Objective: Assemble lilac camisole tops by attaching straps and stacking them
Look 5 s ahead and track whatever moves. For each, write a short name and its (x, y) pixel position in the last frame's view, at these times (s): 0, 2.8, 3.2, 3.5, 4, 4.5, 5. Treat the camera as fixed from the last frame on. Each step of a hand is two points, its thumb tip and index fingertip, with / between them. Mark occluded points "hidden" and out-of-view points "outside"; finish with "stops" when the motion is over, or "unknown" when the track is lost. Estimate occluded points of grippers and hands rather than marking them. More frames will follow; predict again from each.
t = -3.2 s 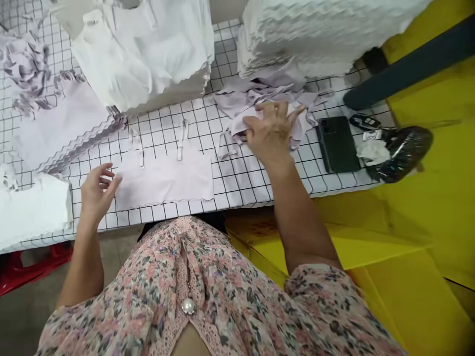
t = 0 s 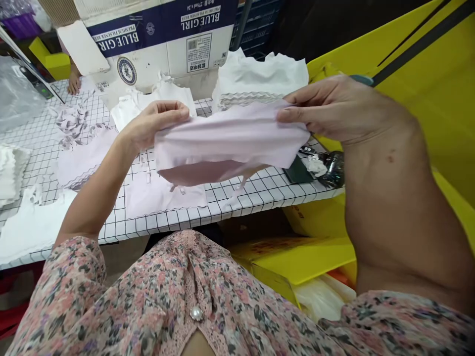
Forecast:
lilac camisole top: (229, 143) (164, 138) (163, 137) (167, 177) (174, 194) (171, 198) (172, 201)
left hand: (192, 118)/(180, 123) (112, 138)/(112, 129) (109, 144)/(107, 139) (133, 190)/(133, 191) (131, 215)/(140, 213) (137, 177)/(140, 176) (139, 167)/(140, 169)
right hand: (263, 123)/(273, 123) (190, 136)/(196, 125) unknown

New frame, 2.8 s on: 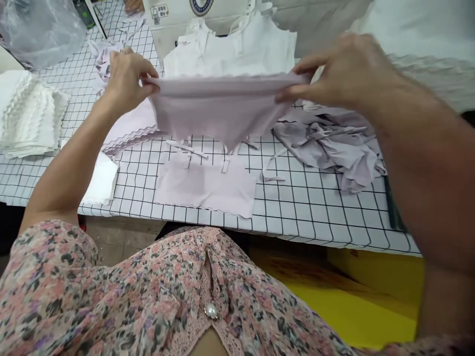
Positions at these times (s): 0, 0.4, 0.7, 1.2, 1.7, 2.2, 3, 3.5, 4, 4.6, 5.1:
lilac camisole top: (224, 107) (230, 108) (209, 162) (211, 184) (205, 187) (205, 190) (205, 195) (204, 194) (205, 193) (206, 192) (210, 196)
left hand: (153, 94)/(156, 80) (150, 104)/(150, 96) (166, 169)/(165, 169) (157, 194)/(167, 194) (171, 151)/(174, 150) (176, 139)/(177, 142) (186, 152)/(190, 154) (183, 150)/(188, 157) (189, 167)/(188, 168) (190, 175)/(186, 172) (191, 179)/(190, 181)

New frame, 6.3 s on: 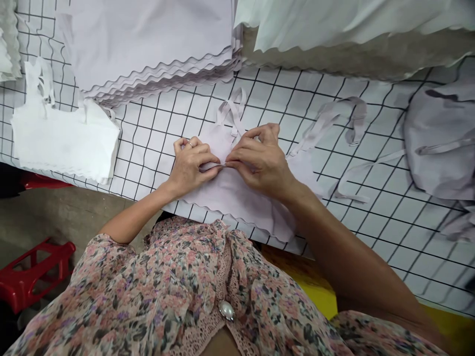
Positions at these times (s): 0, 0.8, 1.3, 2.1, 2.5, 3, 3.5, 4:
lilac camisole top: (239, 195) (243, 187) (242, 182) (244, 182) (243, 179) (246, 184) (247, 191) (242, 190)
left hand: (219, 164)/(215, 168) (212, 161)/(204, 147) (201, 173)/(200, 141) (243, 79)/(222, 84) (241, 72)/(226, 72) (239, 76)/(238, 62) (257, 95)/(254, 77) (235, 111)/(228, 102)
right hand: (224, 159)/(226, 165) (225, 87)/(225, 93) (256, 213)/(284, 185) (193, 203)/(193, 168) (193, 202)/(193, 168) (197, 200)/(193, 175) (226, 104)/(230, 101) (240, 93)/(249, 90)

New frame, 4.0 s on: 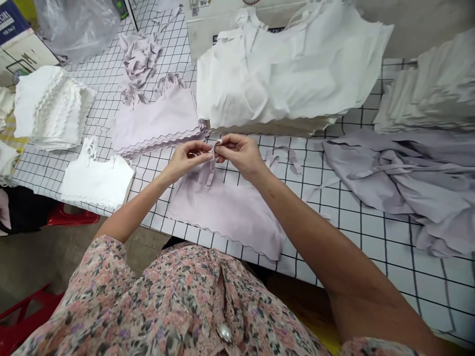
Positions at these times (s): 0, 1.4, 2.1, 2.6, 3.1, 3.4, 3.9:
left hand: (211, 159)/(208, 154) (207, 190)/(205, 191) (209, 194)/(206, 193) (204, 187)/(203, 186) (212, 158)/(206, 169) (211, 163)/(210, 167) (207, 159)/(209, 163)
right hand: (209, 149)/(217, 148) (208, 187)/(207, 189) (207, 151)/(207, 156) (214, 148)/(207, 147) (217, 169)/(214, 176) (213, 184)/(214, 186) (202, 185)/(211, 182)

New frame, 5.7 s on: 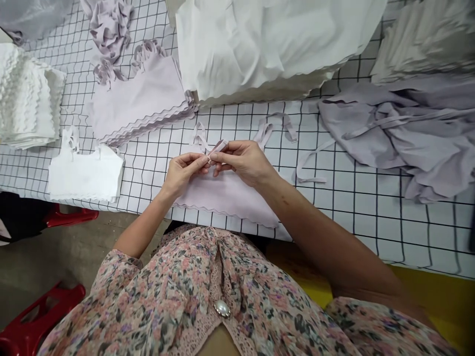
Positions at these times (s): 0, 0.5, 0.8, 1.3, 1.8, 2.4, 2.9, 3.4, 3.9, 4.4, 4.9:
lilac camisole top: (226, 194) (225, 193) (225, 194) (226, 194) (224, 195) (223, 191) (224, 192) (222, 191) (225, 187) (221, 184) (229, 188)
left hand: (209, 157)/(208, 161) (201, 174)/(196, 168) (201, 173)/(199, 173) (202, 173)/(200, 174) (202, 173)/(196, 176) (202, 178)/(193, 180) (201, 177)/(195, 175) (199, 175)/(194, 171) (200, 193)/(194, 164) (247, 136)/(252, 131) (267, 130)/(268, 147)
right hand: (207, 158)/(210, 159) (210, 159)/(212, 162) (205, 163)/(207, 168) (204, 165)/(207, 170) (200, 164)/(202, 170) (206, 128)/(191, 121) (211, 125)/(195, 128) (217, 128)/(197, 131) (212, 210)/(212, 179) (284, 113)/(279, 115) (269, 159)/(255, 159)

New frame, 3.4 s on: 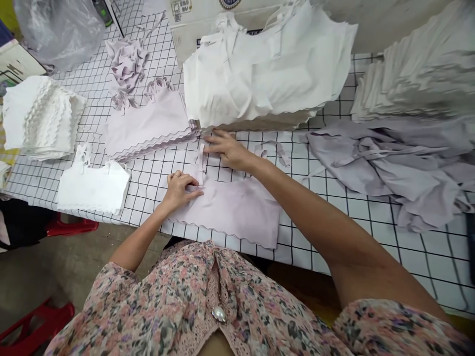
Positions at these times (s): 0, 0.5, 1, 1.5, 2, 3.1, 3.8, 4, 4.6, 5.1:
left hand: (201, 192)/(197, 188) (202, 210)/(196, 181) (245, 160)/(250, 155) (262, 156)/(264, 170) (267, 179)/(271, 184) (268, 195)/(255, 197) (238, 198)/(237, 192) (240, 197)/(239, 196) (242, 198)/(239, 199) (243, 199)/(239, 200)
right hand: (218, 150)/(200, 151) (213, 227)/(213, 196) (279, 140)/(275, 141) (266, 181)/(253, 181) (253, 193)/(249, 195) (265, 188)/(265, 179) (262, 186)/(261, 190) (253, 186)/(252, 192) (245, 190)/(250, 198) (244, 192)/(251, 200)

